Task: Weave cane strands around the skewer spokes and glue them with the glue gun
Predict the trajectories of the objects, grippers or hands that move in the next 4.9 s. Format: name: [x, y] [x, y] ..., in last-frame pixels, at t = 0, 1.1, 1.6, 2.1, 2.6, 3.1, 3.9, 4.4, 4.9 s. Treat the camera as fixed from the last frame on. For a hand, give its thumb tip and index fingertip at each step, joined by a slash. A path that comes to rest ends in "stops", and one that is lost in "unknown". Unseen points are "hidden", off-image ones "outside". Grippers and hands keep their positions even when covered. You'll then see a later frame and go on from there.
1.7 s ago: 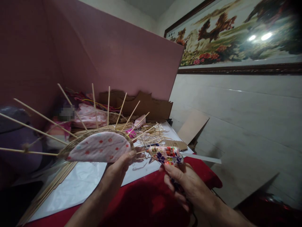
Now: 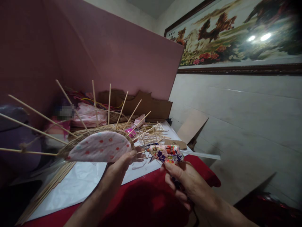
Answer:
half-round polka-dot base with skewer spokes and cane weaving: [99, 147] [100, 147] [99, 147] [93, 145] [95, 144] [99, 144] [101, 144] stops
floral-patterned glue gun: [167, 153] [167, 153] [173, 151] [186, 143] [177, 151] [180, 153] stops
left hand: [135, 151]/[137, 146] [135, 151]/[137, 145] [135, 150]/[139, 148] [131, 147]/[133, 143] [130, 147]/[134, 145] [133, 148]/[136, 141] [134, 150]/[140, 146] stops
right hand: [164, 161]/[171, 188] [165, 161]/[171, 188] [172, 156]/[164, 164] [184, 146]/[182, 145] [180, 146]/[178, 145] [159, 137]/[151, 140] [156, 144]/[151, 147] [153, 145]/[153, 150] [151, 145]/[150, 149]

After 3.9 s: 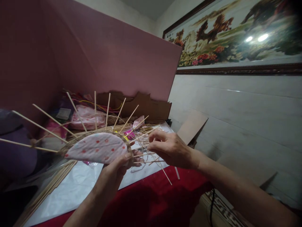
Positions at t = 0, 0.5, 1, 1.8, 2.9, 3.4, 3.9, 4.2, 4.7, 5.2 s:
half-round polka-dot base with skewer spokes and cane weaving: [97, 148] [99, 148] [99, 148] [99, 148] [99, 148] [99, 148] [99, 148] [100, 147] [103, 147] [103, 147]
left hand: [131, 153]/[137, 149] [132, 154]/[138, 148] [132, 154]/[139, 147] [132, 153]/[138, 149] [133, 153]/[138, 149] [133, 154]/[139, 149] [132, 154]/[136, 146] [128, 155]/[135, 142] [130, 155]/[138, 146] [131, 154]/[137, 149]
right hand: [153, 147]/[149, 150] [151, 148]/[151, 153] [149, 148]/[148, 152] [151, 147]/[148, 152] [151, 148]/[150, 152] [152, 148]/[148, 152] [159, 136]/[159, 139] [167, 132]/[165, 133] [157, 134]/[157, 137] [159, 139]/[159, 142]

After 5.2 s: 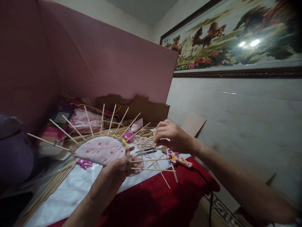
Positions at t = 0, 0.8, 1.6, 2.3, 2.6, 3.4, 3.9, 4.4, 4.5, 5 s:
left hand: [128, 158]/[135, 152] [129, 159]/[136, 151] [130, 159]/[137, 149] [131, 159]/[138, 150] [131, 161]/[138, 151] [133, 161]/[140, 151] [133, 162]/[141, 151] [132, 162]/[139, 152] [132, 163]/[140, 151] [130, 160]/[137, 150]
right hand: [156, 142]/[157, 145] [151, 138]/[151, 140] [149, 141]/[149, 143] [147, 137]/[146, 139] [145, 137]/[145, 139] [145, 138]/[146, 140] [144, 140]/[145, 141] [147, 139]/[148, 140] [146, 140]/[148, 140] [154, 138]/[153, 138]

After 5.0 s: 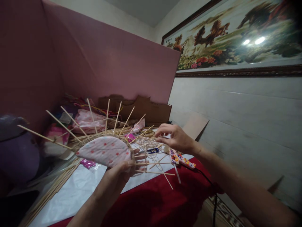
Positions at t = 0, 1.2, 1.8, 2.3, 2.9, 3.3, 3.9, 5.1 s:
floral-patterned glue gun: [179, 158] [181, 153] [180, 147] [182, 151] [168, 152] [168, 152] [169, 152] [171, 151]
left hand: [133, 160]/[140, 150] [132, 159]/[139, 150] [133, 158]/[138, 149] [136, 161]/[141, 152] [141, 163]/[147, 154] [140, 162]/[147, 154] [140, 162]/[147, 154] [139, 163]/[145, 155]
right hand: [157, 138]/[156, 138] [186, 158]/[185, 155] [185, 153]/[184, 152] [178, 164]/[177, 166] [164, 163]/[158, 161] [164, 162]/[158, 161] [165, 162]/[161, 163] [166, 161]/[163, 164]

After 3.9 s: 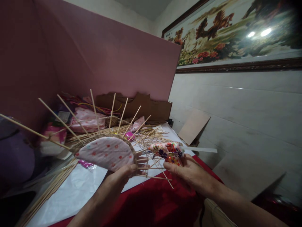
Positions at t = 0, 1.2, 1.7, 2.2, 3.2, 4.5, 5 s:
floral-patterned glue gun: [168, 152] [170, 151] [179, 141] [180, 146] [176, 159] stops
right hand: [165, 162]/[160, 163] [165, 161]/[162, 164] [175, 150]/[180, 163] [181, 148]/[178, 144] [165, 141]/[168, 144] [148, 135]/[148, 137] [147, 135]/[147, 138]

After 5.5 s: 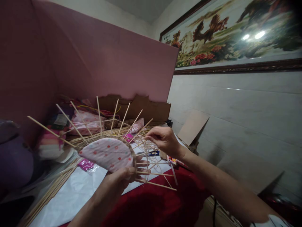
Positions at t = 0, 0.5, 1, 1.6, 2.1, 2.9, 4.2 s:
half-round polka-dot base with skewer spokes and cane weaving: [107, 154] [106, 153] [80, 133] [54, 155] [60, 168] [106, 150] [106, 154]
left hand: [136, 168]/[142, 158] [132, 166]/[140, 156] [117, 145]/[129, 132] [100, 164]/[113, 149] [101, 177]/[114, 162] [129, 165]/[138, 157] [128, 171]/[137, 163]
right hand: [146, 138]/[146, 139] [147, 136]/[150, 138] [138, 118]/[144, 118] [137, 125]/[138, 121] [141, 133]/[142, 130] [138, 134]/[138, 134] [148, 135]/[142, 133]

